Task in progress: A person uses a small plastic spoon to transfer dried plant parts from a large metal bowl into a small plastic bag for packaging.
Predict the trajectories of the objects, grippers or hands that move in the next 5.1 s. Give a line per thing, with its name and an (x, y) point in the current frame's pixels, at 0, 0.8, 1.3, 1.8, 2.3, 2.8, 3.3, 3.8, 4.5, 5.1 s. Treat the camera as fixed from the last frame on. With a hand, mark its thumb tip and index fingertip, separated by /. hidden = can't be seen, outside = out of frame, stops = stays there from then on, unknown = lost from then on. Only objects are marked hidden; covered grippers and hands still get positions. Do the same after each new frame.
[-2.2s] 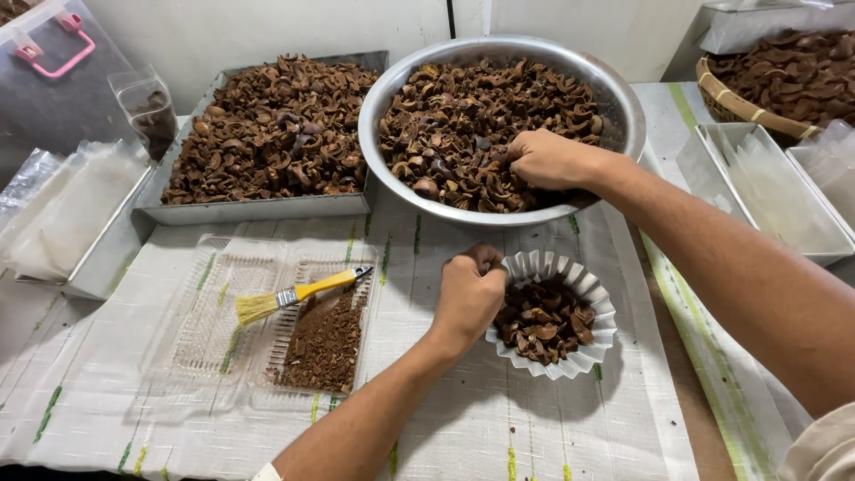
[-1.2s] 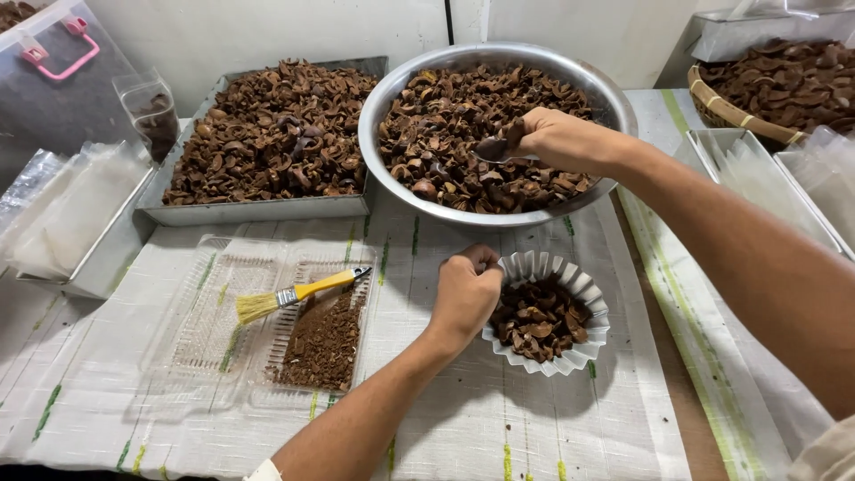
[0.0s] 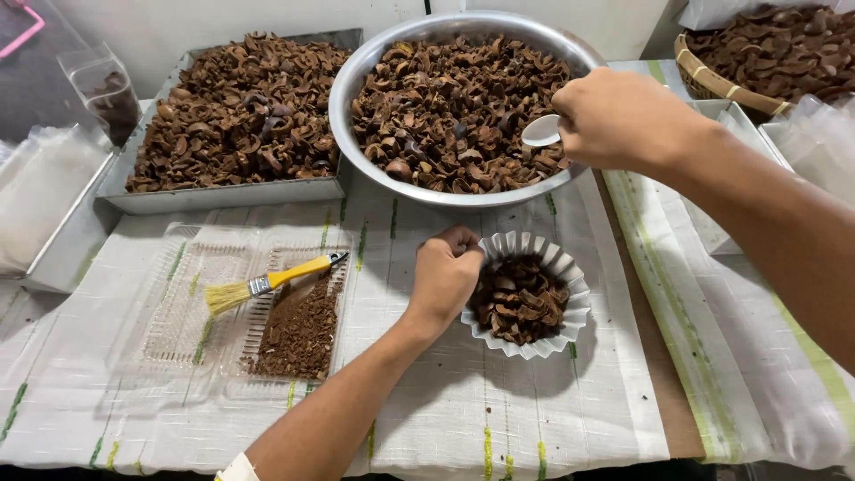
white plastic spoon: (548, 130) hidden hidden hidden (493, 138) (532, 252) (560, 313) (542, 330) (742, 335) outside
left hand: (479, 260)/(484, 265) (484, 260)/(491, 266) (485, 259)/(492, 265) (483, 258)/(490, 263) (484, 257)/(491, 262) (478, 258)/(484, 262) (482, 257)/(488, 259) (480, 252)/(485, 259) (494, 253)/(503, 265) (510, 266)/(516, 277)
right hand: (571, 127)/(585, 140) (506, 142)/(526, 159) (507, 148)/(500, 163) (495, 143)/(494, 159) (515, 129)/(491, 147) (559, 266)/(571, 276) (572, 303)/(595, 320) (560, 327)/(578, 331) (751, 373)/(747, 368) outside

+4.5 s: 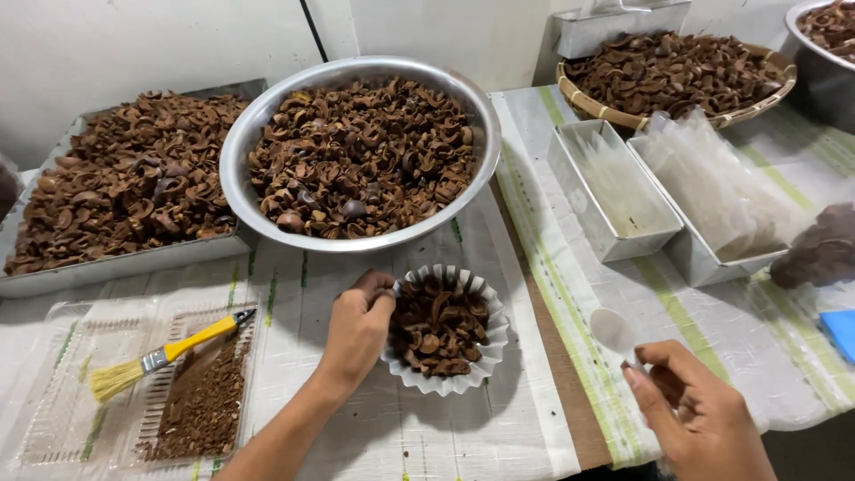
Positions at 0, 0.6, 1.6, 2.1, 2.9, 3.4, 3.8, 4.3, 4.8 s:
white plastic spoon: (623, 342) (839, 242) hidden hidden hidden hidden hidden outside outside
small clear plastic bag: hidden hidden (759, 152) (626, 272) outside outside outside (389, 465) outside
left hand: (394, 294)/(404, 304) (410, 304)/(418, 314) (410, 301)/(418, 308) (425, 327)/(415, 284) (279, 433)/(293, 387) (293, 473)/(332, 463) outside/(360, 392) outside/(313, 411) (487, 470)/(427, 455)
right hand: (633, 378)/(630, 373) (771, 256)/(792, 252) (838, 222)/(810, 222) unknown

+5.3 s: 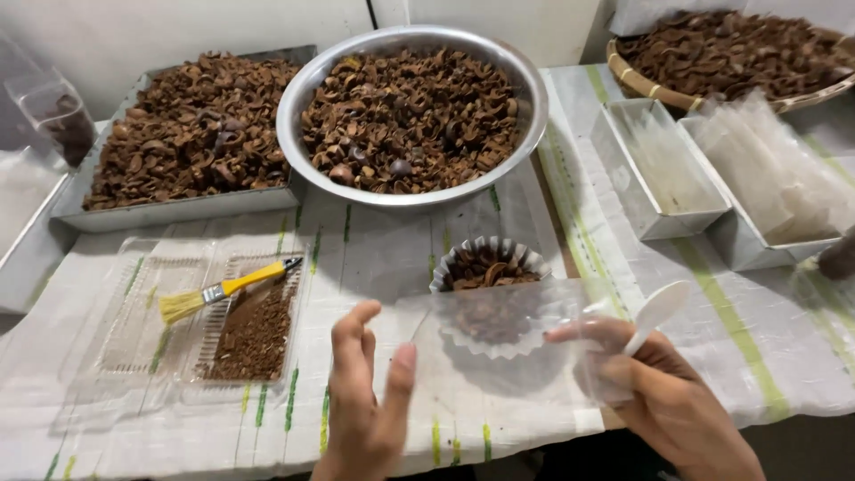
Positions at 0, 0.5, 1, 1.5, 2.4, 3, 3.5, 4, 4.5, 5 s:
white plastic spoon: (651, 318) (622, 331) (584, 358) (608, 350) (592, 322) (538, 317) (632, 260) (568, 247) (599, 260) (590, 265)
small clear plastic bag: (514, 345) (496, 368) (495, 378) (491, 372) (472, 344) (447, 329) (411, 276) (396, 279) (412, 327) (407, 299)
left hand: (408, 352)/(385, 305) (379, 345)/(405, 348) (395, 349)/(423, 343) (389, 335)/(415, 336) (382, 367)/(364, 299) (486, 402)/(479, 281) (450, 326)/(443, 251) (456, 329)/(407, 237) (462, 376)/(420, 322) (458, 341)/(415, 293)
right hand: (595, 366)/(569, 336) (574, 378)/(543, 359) (578, 384)/(513, 383) (584, 372)/(554, 370) (552, 364)/(529, 337) (515, 348)/(493, 349) (585, 306)/(561, 270) (538, 289)/(538, 261) (571, 293)/(567, 272) (607, 300)/(609, 302)

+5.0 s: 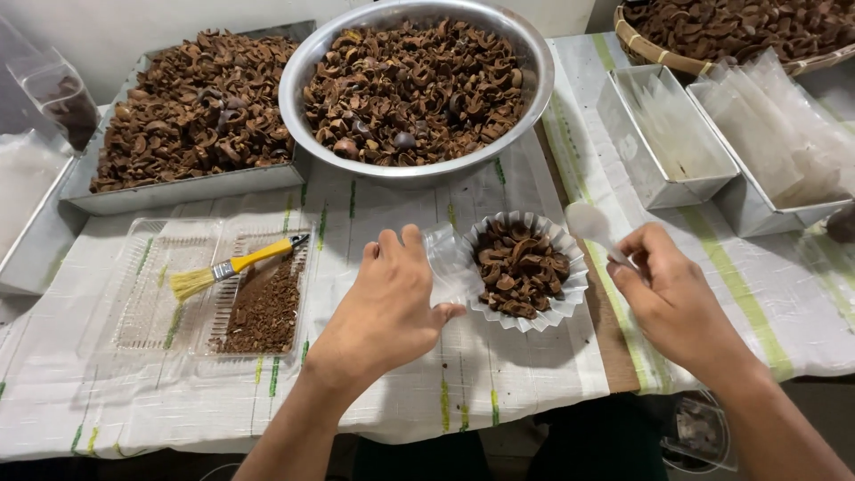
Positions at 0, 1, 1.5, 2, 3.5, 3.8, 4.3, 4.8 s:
white plastic spoon: (597, 232) (558, 239) (547, 247) (538, 249) (564, 239) (582, 259) (566, 259) (568, 250)
small clear plastic bag: (414, 270) (409, 248) (403, 245) (405, 237) (415, 257) (420, 259) (425, 252) (428, 249)
left hand: (466, 311)/(422, 265) (454, 287)/(431, 240) (452, 286)/(431, 233) (453, 281)/(426, 197) (471, 304)/(441, 219) (472, 301)/(440, 233) (467, 295)/(441, 233) (468, 286)/(442, 249)
right hand: (614, 266)/(616, 269) (581, 243)/(574, 246) (545, 255)/(535, 252) (560, 253)/(549, 245) (601, 253)/(609, 278) (588, 276)/(570, 272) (577, 263)/(564, 253) (583, 258)/(572, 249)

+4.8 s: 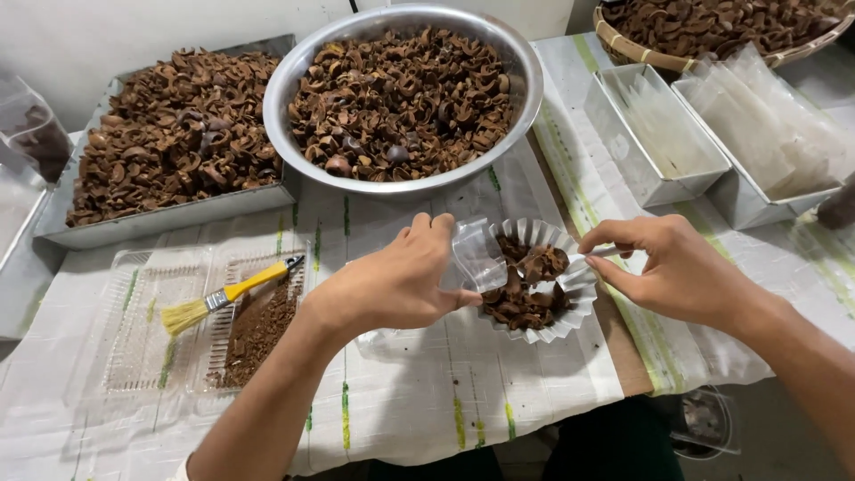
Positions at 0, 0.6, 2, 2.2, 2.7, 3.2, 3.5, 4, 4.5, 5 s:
white plastic spoon: (574, 258) (569, 263) (554, 273) (553, 266) (531, 242) (562, 240) (555, 261) (546, 274) (553, 268) (500, 250)
left hand: (479, 303)/(448, 266) (474, 311)/(451, 246) (466, 306)/(445, 254) (464, 304)/(442, 259) (469, 307)/(439, 266) (466, 311)/(436, 270) (468, 312)/(438, 269) (468, 309)/(442, 266) (461, 312)/(441, 284) (466, 313)/(446, 272)
right hand: (591, 265)/(578, 256) (593, 271)/(584, 263) (572, 284)/(555, 272) (574, 280)/(558, 271) (558, 256)/(542, 240) (604, 239)/(605, 257) (582, 272)/(574, 260) (564, 287)/(546, 273) (573, 274)/(560, 263) (528, 262)/(514, 251)

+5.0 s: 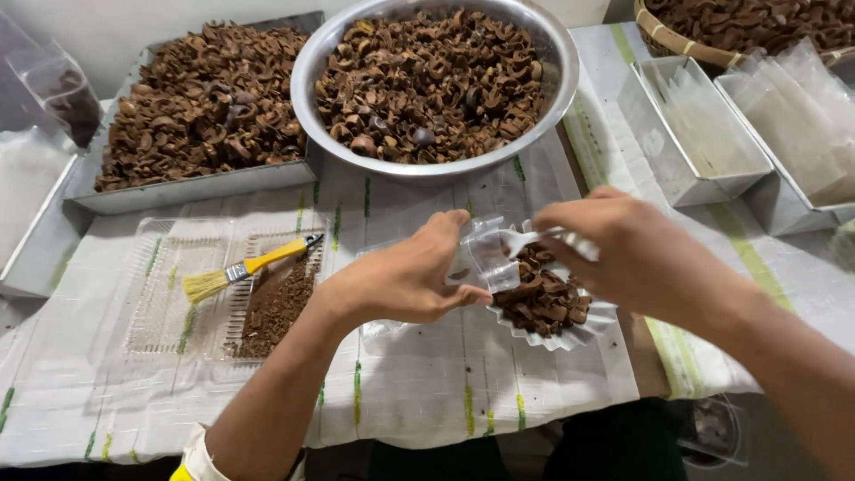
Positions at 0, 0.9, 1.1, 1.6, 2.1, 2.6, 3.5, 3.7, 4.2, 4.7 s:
white plastic spoon: (526, 239) (588, 241) (590, 252) (578, 265) (583, 263) (557, 239) (601, 273) (591, 281) (599, 258) (526, 244)
left hand: (488, 301)/(469, 259) (489, 300)/(467, 257) (491, 300)/(468, 259) (498, 306)/(474, 249) (492, 306)/(472, 257) (500, 302)/(479, 241) (503, 307)/(484, 243) (502, 307)/(483, 243) (498, 306)/(477, 252) (499, 295)/(476, 242)
right hand: (555, 253)/(541, 241) (653, 246)/(613, 238) (655, 262)/(616, 249) (606, 292)/(591, 273) (603, 275)/(586, 261) (589, 259)/(572, 233) (624, 291)/(612, 283) (621, 283)/(599, 280) (630, 258)/(606, 254) (583, 256)/(559, 241)

